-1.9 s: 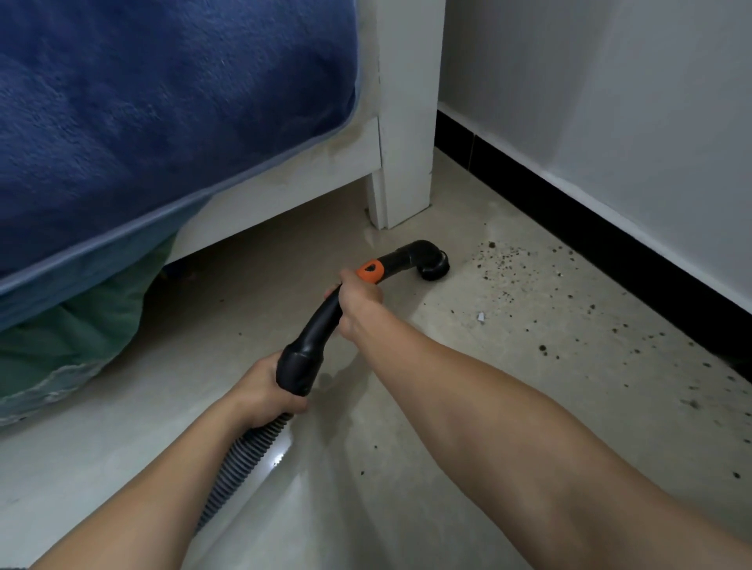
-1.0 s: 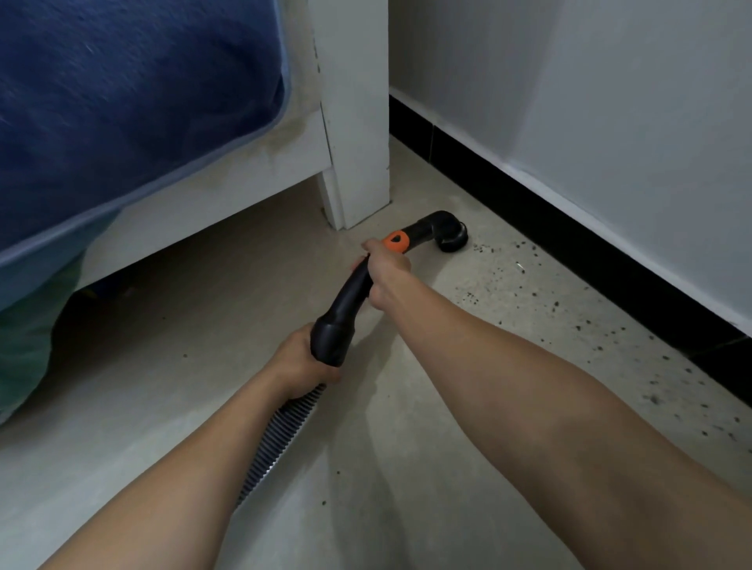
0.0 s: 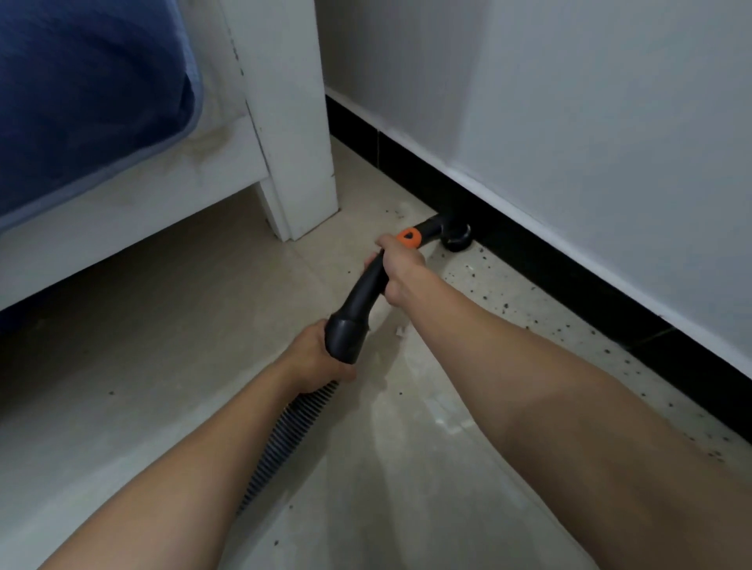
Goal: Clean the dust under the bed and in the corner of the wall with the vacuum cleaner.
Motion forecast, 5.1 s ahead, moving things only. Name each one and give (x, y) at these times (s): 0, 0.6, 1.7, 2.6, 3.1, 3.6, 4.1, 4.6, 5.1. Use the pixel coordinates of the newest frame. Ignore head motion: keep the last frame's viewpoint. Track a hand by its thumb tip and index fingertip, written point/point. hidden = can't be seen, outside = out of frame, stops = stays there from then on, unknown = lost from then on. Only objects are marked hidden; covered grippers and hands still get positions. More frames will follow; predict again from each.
black vacuum wand with ribbed hose and round brush: (364, 294) (404, 336) (314, 257) (162, 383) (193, 424) (260, 384) (300, 335) (268, 344) (298, 400)
left hand: (353, 379)/(345, 334) (380, 429)/(384, 377) (289, 328)/(274, 292) (126, 523)/(137, 468) (145, 556)/(162, 492) (236, 502)/(237, 438) (286, 432)/(275, 378) (250, 437)/(245, 384) (258, 497)/(274, 439)
right hand: (372, 243)/(373, 252) (423, 285)/(425, 293) (322, 212)/(326, 219) (182, 324)/(186, 332) (222, 360)/(231, 366) (282, 331)/(280, 338) (309, 288)/(310, 293) (286, 290)/(290, 298) (325, 354)/(332, 357)

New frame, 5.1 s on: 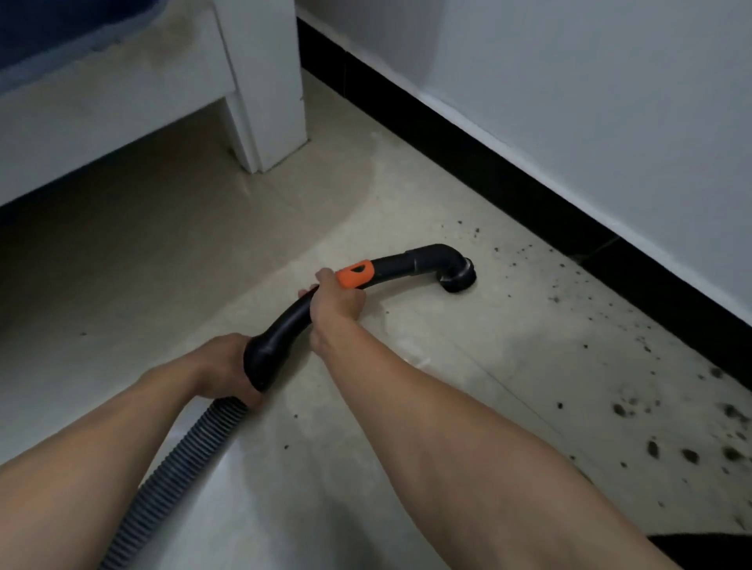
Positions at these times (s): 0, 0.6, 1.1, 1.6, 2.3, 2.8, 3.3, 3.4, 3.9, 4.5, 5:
black vacuum wand with ribbed hose and round brush: (291, 322) (182, 377) (188, 395) outside (121, 471) (320, 315) (424, 299) (424, 304) (442, 295) (410, 277) (402, 278)
left hand: (264, 410)/(270, 361) (174, 494)/(177, 420) (148, 512)/(156, 446) outside outside/(64, 528) (321, 418)/(295, 369) (434, 377)/(425, 349) (428, 379)/(423, 353) (439, 365)/(423, 332) (386, 361)/(380, 327) (385, 353)/(378, 322)
right hand: (315, 276)/(320, 281) (208, 311)/(215, 312) (215, 343)/(224, 340) (22, 472)/(43, 464) (157, 421)/(160, 420) (321, 267)/(325, 273) (414, 263)/(420, 263) (416, 268)/(422, 268) (440, 249)/(447, 250) (435, 219)/(438, 226) (433, 217)/(433, 228)

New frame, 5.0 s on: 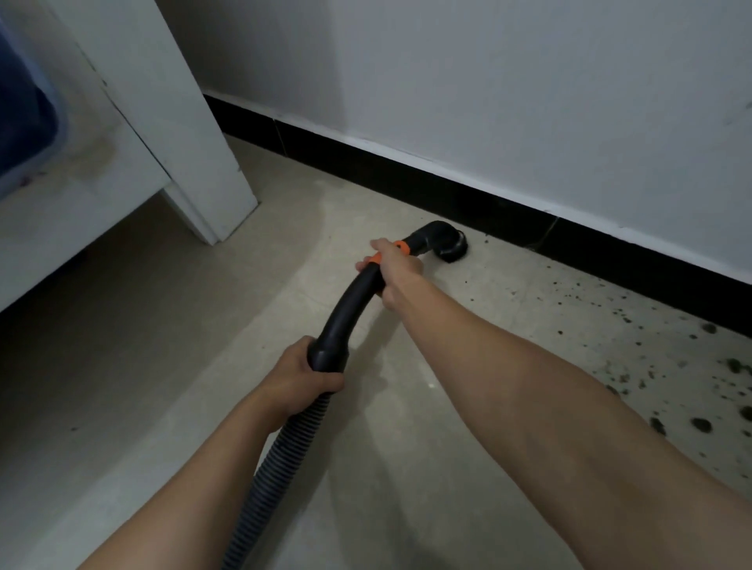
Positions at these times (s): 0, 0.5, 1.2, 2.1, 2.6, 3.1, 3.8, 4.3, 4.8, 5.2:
black vacuum wand with ribbed hose and round brush: (349, 309) (296, 302) (397, 300) (392, 342) (333, 377) (429, 331) (523, 346) (434, 337) (479, 381) (399, 391)
left hand: (341, 386)/(333, 357) (303, 370)/(289, 345) (383, 377)/(379, 346) (376, 426)/(371, 391) (304, 466)/(309, 431) (433, 413)/(419, 379) (506, 426)/(492, 388) (419, 422)/(412, 386) (448, 465)/(447, 428) (367, 474)/(364, 438)
right hand: (368, 246)/(375, 255) (294, 247)/(301, 255) (414, 240)/(421, 257) (406, 285)/(417, 297) (358, 322)/(366, 336) (433, 277)/(450, 285) (538, 305)/(552, 311) (446, 287)/(461, 295) (500, 333)/(511, 341) (420, 340)/(431, 352)

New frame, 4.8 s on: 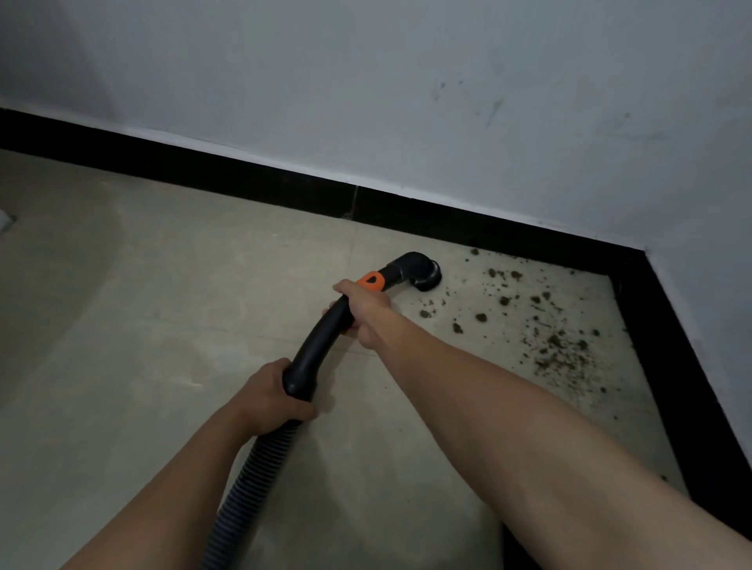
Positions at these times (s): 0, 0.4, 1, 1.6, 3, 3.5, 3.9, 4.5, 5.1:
black vacuum wand with ribbed hose and round brush: (323, 336) (249, 370) (325, 368) (232, 409) (332, 394) (325, 359) (378, 359) (387, 335) (395, 318)
left hand: (310, 417)/(305, 387) (232, 459)/(223, 428) (300, 455)/(295, 420) (196, 508)/(199, 470) (300, 479)/(297, 440) (322, 441)/(308, 407) (377, 438)/(360, 402) (393, 406)/(374, 378) (410, 379)/(389, 358)
right hand: (331, 290)/(343, 295) (259, 316)/(275, 325) (343, 319)/(353, 331) (262, 348)/(274, 361) (355, 353)/(367, 365) (333, 314)/(344, 315) (385, 320)/(392, 321) (391, 296)/(397, 297) (393, 278)/(400, 278)

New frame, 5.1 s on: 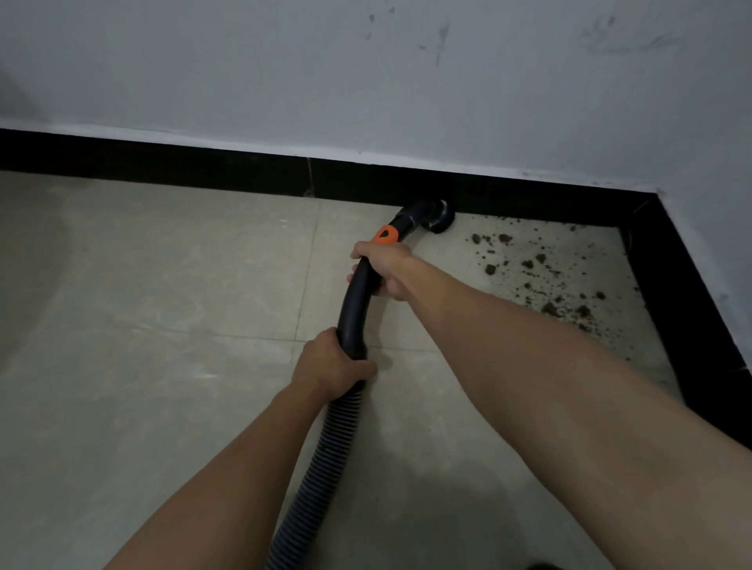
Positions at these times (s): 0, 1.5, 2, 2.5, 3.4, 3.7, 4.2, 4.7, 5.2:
black vacuum wand with ribbed hose and round brush: (356, 302) (374, 302) (382, 320) (420, 304) (398, 301) (321, 351) (301, 404) (410, 331) (472, 273)
left hand: (374, 368)/(353, 346) (378, 373)/(365, 346) (376, 392)/(367, 363) (419, 376)/(403, 345) (392, 369)/(381, 342) (299, 431)/(302, 397) (271, 494)/(278, 455) (407, 409)/(392, 378) (475, 337)/(453, 313)
right hand: (350, 259)/(362, 257) (378, 260)/(390, 262) (391, 276)/(403, 280) (428, 265)/(436, 268) (407, 256)/(415, 263) (339, 298)/(348, 306) (328, 348)/(339, 354) (418, 287)/(426, 290) (478, 238)/(482, 241)

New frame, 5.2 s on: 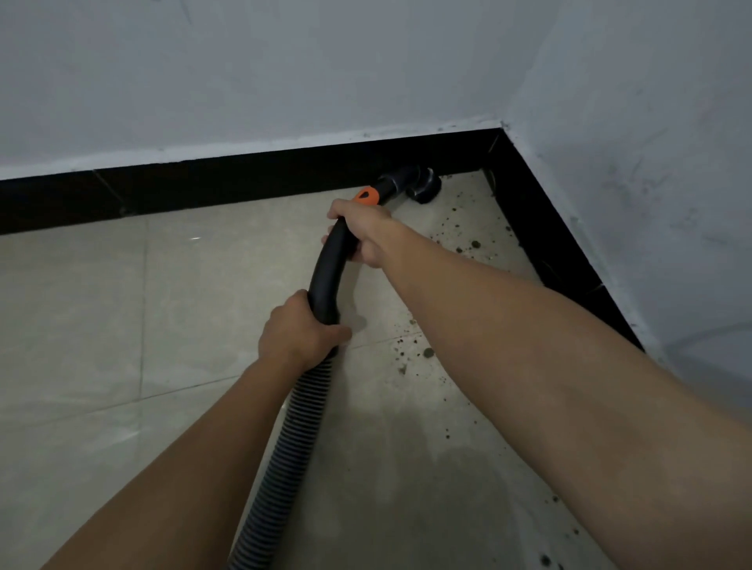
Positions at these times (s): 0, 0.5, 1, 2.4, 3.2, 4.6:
black vacuum wand with ribbed hose and round brush: (331, 261) (252, 374) (196, 470) (245, 304) (262, 309) (207, 467)
left hand: (348, 331)/(321, 311) (253, 461)/(236, 427) outside/(180, 527) (265, 383)/(234, 365) (285, 390)/(257, 370) outside/(179, 519)
right hand: (326, 220)/(338, 221) (261, 317)/(272, 317) (208, 396)/(231, 390) (236, 257)/(246, 256) (251, 264)/(260, 268) (232, 399)/(255, 394)

